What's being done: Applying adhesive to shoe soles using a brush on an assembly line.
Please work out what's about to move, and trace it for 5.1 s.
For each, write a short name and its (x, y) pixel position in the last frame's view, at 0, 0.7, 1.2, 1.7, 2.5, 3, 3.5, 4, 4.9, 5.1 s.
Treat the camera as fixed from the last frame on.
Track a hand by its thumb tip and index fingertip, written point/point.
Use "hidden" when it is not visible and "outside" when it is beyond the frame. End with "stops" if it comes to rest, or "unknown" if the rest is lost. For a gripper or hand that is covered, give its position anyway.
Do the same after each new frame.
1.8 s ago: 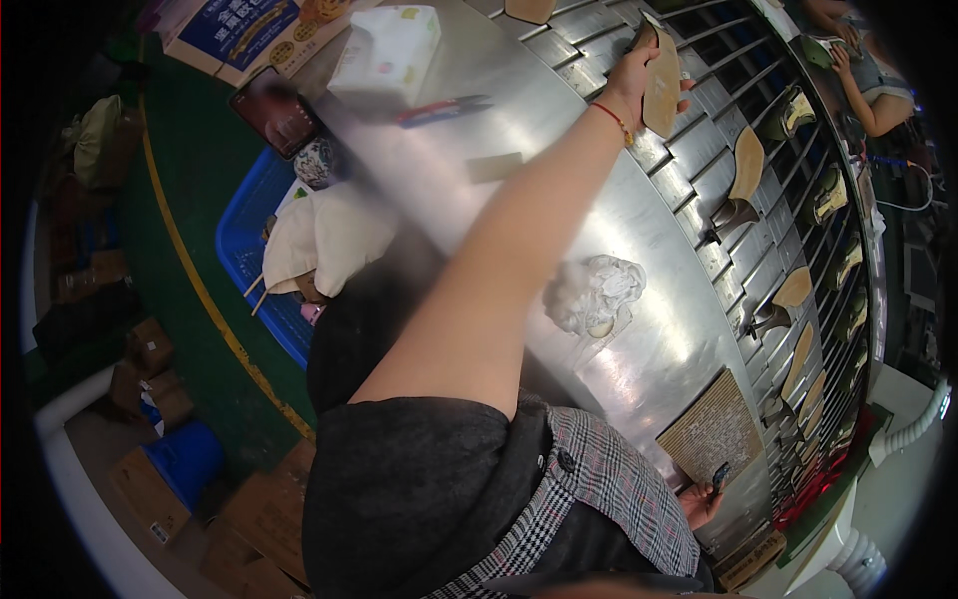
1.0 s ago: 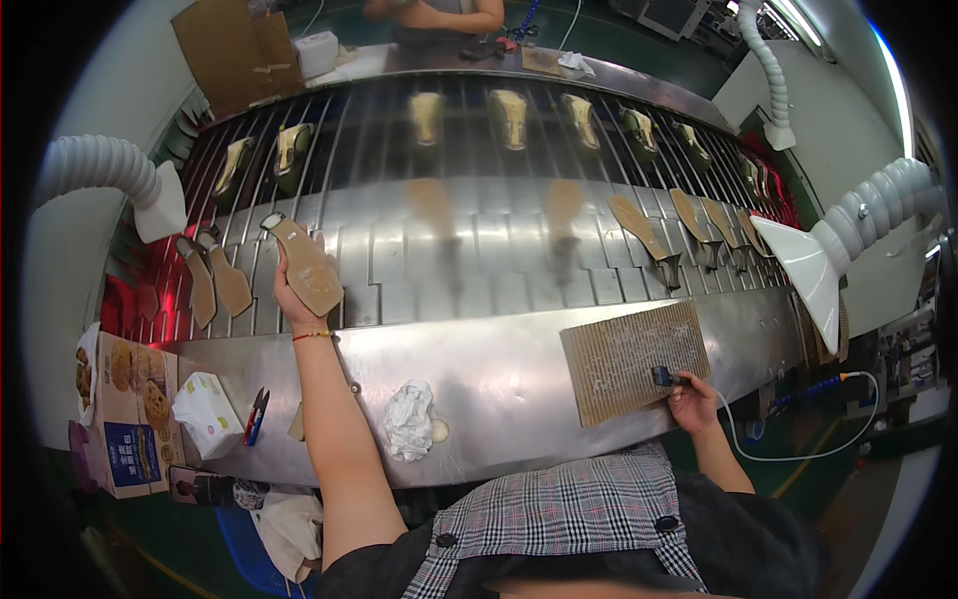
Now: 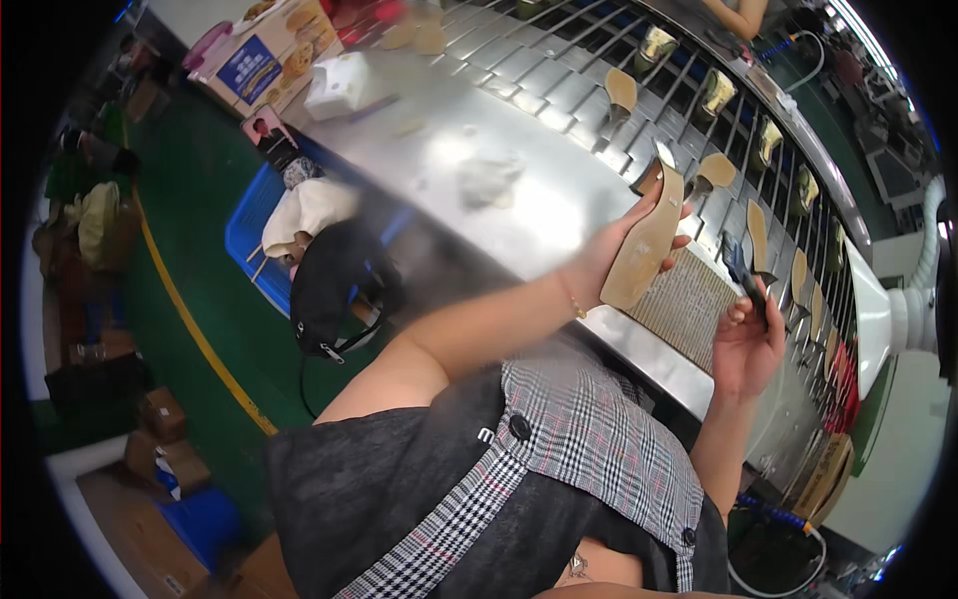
black glue brush with hose: (744, 277) (719, 345) (708, 340) (666, 356) (685, 345) (705, 348) (736, 359) (753, 378) (786, 365) (759, 354)
tan high-heel shoe sole: (647, 237) (676, 216) (642, 192) (646, 192) (625, 226) (628, 249) (635, 280) (629, 302) (596, 303) (632, 271)
left hand: (648, 194)/(674, 185) (676, 224)/(674, 145) (653, 188)/(631, 100) (621, 134)/(699, 119) (616, 154)/(677, 160) (628, 163)/(691, 203) (623, 169)/(700, 237) (595, 171)/(683, 259) (562, 196)/(638, 255) (579, 256)/(648, 238)
right hand: (771, 307)/(756, 282) (709, 342)/(734, 314) (681, 380)/(712, 341) (662, 389)/(674, 350) (672, 421)/(663, 397) (708, 403)/(697, 388) (732, 435)/(725, 405) (758, 442)/(747, 422) (798, 409)/(796, 382) (768, 381)/(764, 349)

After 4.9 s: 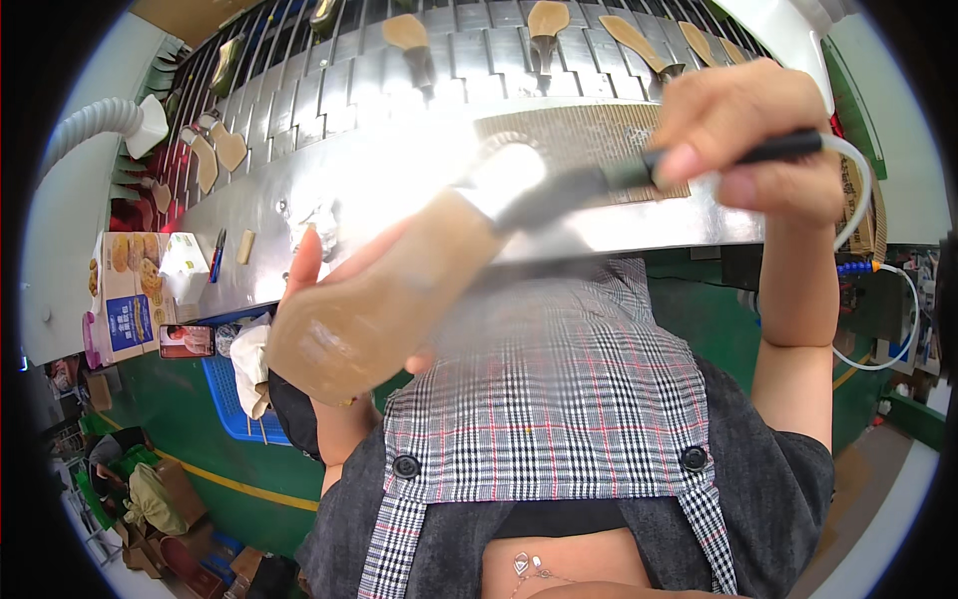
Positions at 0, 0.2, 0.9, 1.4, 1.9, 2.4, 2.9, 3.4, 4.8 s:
black glue brush with hose: (636, 172) (585, 191) (518, 285) (527, 294) (545, 296) (556, 335) (562, 294) (588, 259) (649, 175)
tan high-heel shoe sole: (404, 285) (391, 238) (407, 168) (463, 196) (463, 194) (471, 205) (461, 204) (447, 208) (376, 42)
left hand: (296, 240)/(396, 209) (328, 283)/(374, 196) (468, 233)/(416, 203) (462, 285)/(434, 238) (430, 296)/(418, 238) (430, 322)/(388, 234) (427, 316)/(409, 236) (419, 319)/(395, 242) (332, 116)/(306, 112)
right hand: (721, 214)/(670, 185) (636, 210)/(587, 180) (561, 342)/(501, 308) (597, 360)/(555, 357) (594, 347)/(558, 356) (603, 366)/(556, 362) (603, 346)/(570, 356) (639, 316)/(608, 314) (686, 182)/(661, 170)

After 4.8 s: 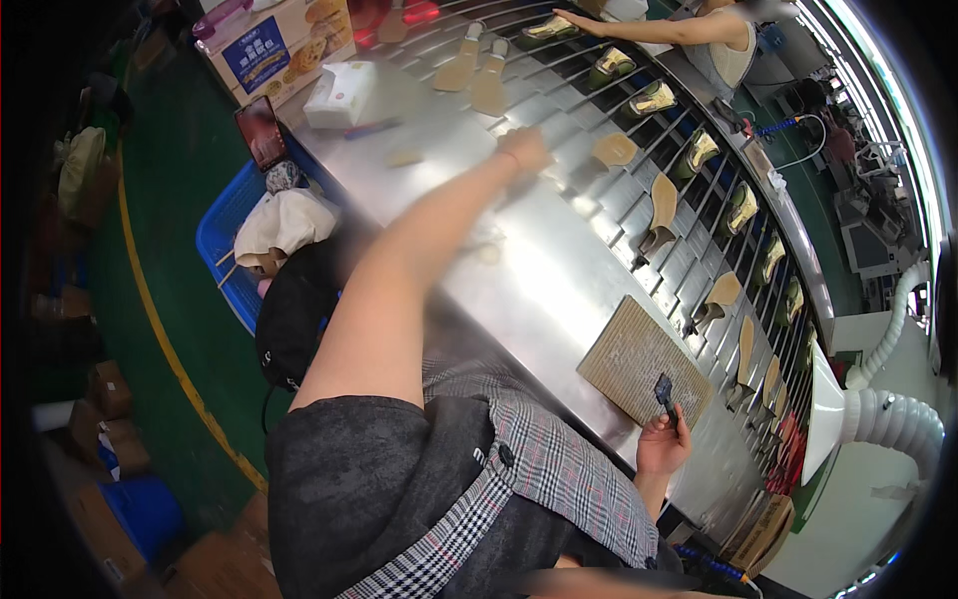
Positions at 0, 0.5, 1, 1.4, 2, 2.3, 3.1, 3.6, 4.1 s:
black glue brush with hose: (668, 401) (663, 394) (664, 396) (665, 397) (668, 368) (666, 359) (605, 401) (611, 381) (602, 384)
tan high-heel shoe sole: (488, 87) (501, 78) (516, 125) (528, 126) (594, 252) (632, 317) (638, 301) (629, 292) (618, 294)
left hand: (549, 161)/(535, 133) (516, 116)/(499, 98) (512, 113)/(492, 97) (532, 117)/(520, 103) (584, 210)/(624, 211) (607, 272)/(640, 267) (590, 238)/(635, 205) (585, 221)/(640, 196) (589, 213)/(638, 217)
right hand: (682, 422)/(676, 404) (675, 415)/(671, 397) (678, 419)/(673, 401) (677, 419)/(673, 401) (683, 388)/(677, 369) (680, 373)/(677, 347) (600, 414)/(617, 394) (600, 415)/(616, 386) (591, 429)/(600, 402)

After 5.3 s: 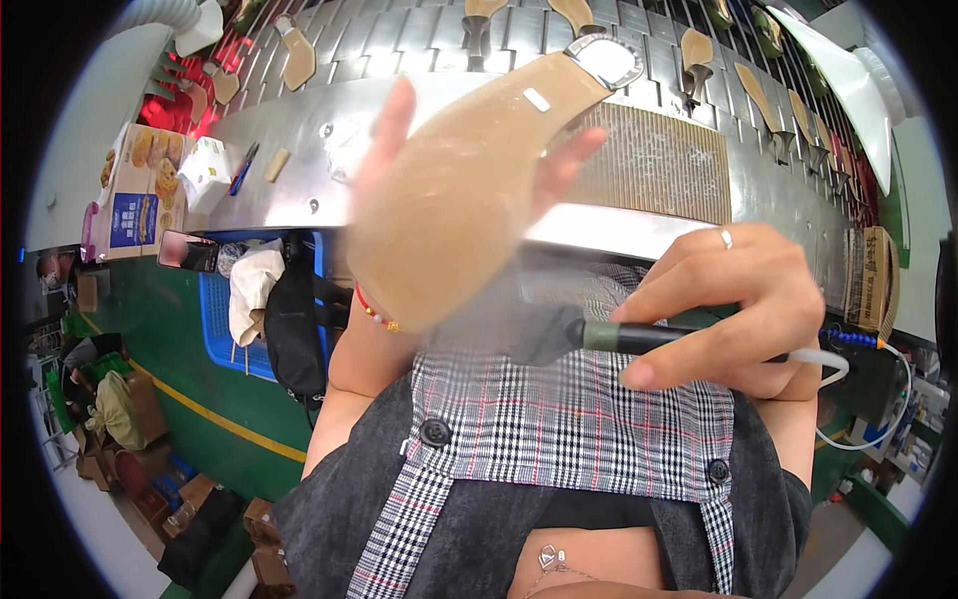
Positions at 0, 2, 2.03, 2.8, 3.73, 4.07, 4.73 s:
black glue brush with hose: (629, 337) (696, 163) (689, 169) (653, 203) (628, 338) (656, 248) (704, 275)
tan high-heel shoe sole: (467, 180) (464, 216) (460, 218) (511, 74) (533, 140) (537, 146) (560, 159)
left hand: (406, 80)/(559, 97) (344, 134)/(518, 121) (344, 133)/(518, 122) (563, 212)/(546, 128) (526, 214)/(505, 164) (514, 231)/(493, 179) (555, 253)/(539, 181)
right hand: (674, 358)/(638, 349) (737, 250)/(713, 215) (736, 234)/(712, 200) (699, 241)/(669, 195) (666, 383)/(638, 382) (684, 350)/(659, 331) (715, 341)/(709, 314)

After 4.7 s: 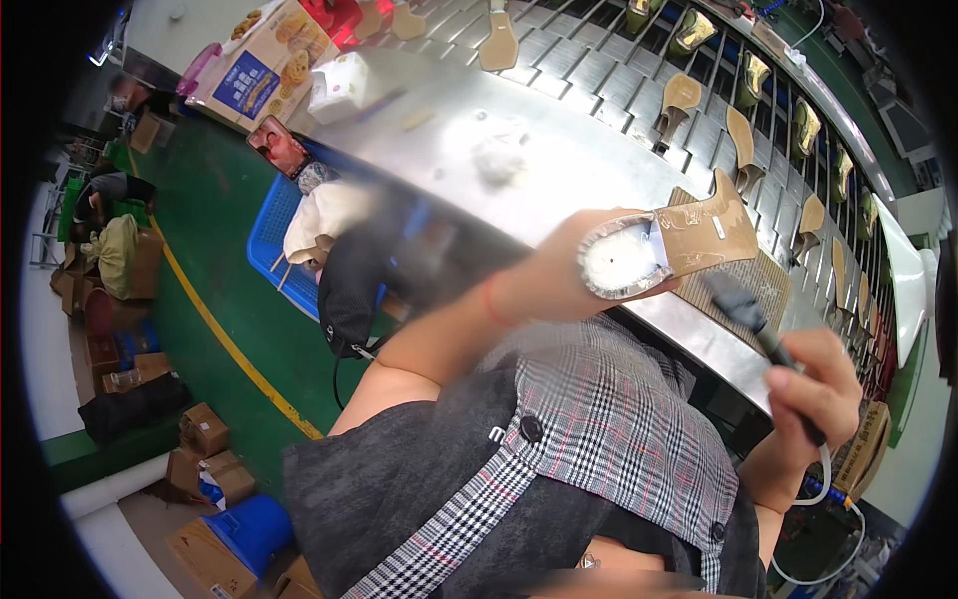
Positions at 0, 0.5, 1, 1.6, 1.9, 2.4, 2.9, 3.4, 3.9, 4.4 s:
black glue brush with hose: (768, 344) (785, 344) (782, 365) (812, 285) (801, 278) (733, 288) (710, 316) (747, 276) (706, 264) (703, 261)
tan high-heel shoe sole: (696, 237) (673, 231) (646, 231) (659, 238) (651, 201) (655, 138) (644, 132) (650, 138) (632, 111) (638, 107)
left hand: (664, 301)/(675, 245) (639, 298)/(654, 236) (607, 298)/(615, 237) (621, 289)/(638, 234) (631, 256)/(636, 211) (633, 243)/(653, 198) (634, 224)/(644, 183) (636, 225)/(650, 184) (646, 237)/(638, 199) (641, 236)/(647, 220)
right hand: (761, 391)/(765, 370) (785, 409)/(785, 376) (785, 410)/(788, 382) (833, 343)/(826, 296) (832, 306)/(816, 275) (743, 302)/(740, 276) (746, 306)/(728, 290) (759, 294)/(752, 274) (695, 281)/(718, 250) (706, 284)/(723, 248)

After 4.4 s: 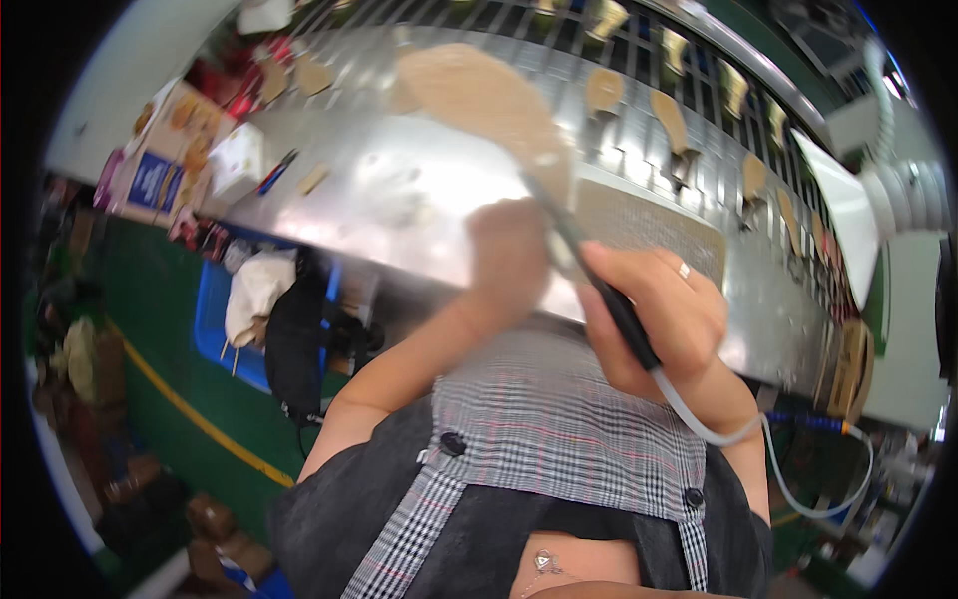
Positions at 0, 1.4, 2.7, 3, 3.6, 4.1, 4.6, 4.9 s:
black glue brush with hose: (587, 270) (674, 290) (665, 282) (669, 260) (689, 216) (646, 221) stops
tan high-heel shoe sole: (506, 117) (475, 80) stops
tan high-heel shoe sole: (398, 79) (398, 79) (435, 136) (484, 229) (543, 206) (560, 202) stops
left hand: (543, 243)/(544, 226) (489, 117)/(470, 111) (399, 137)/(448, 103) (463, 197)/(500, 174) (529, 167)/(551, 135) (544, 166)/(566, 119) stops
right hand: (600, 289)/(603, 253) (650, 301)/(659, 283) (648, 298)/(654, 277) (665, 273)/(671, 248) (738, 242)/(703, 214) (713, 233)/(664, 213) (711, 240)/(663, 217) (707, 238)/(660, 218)

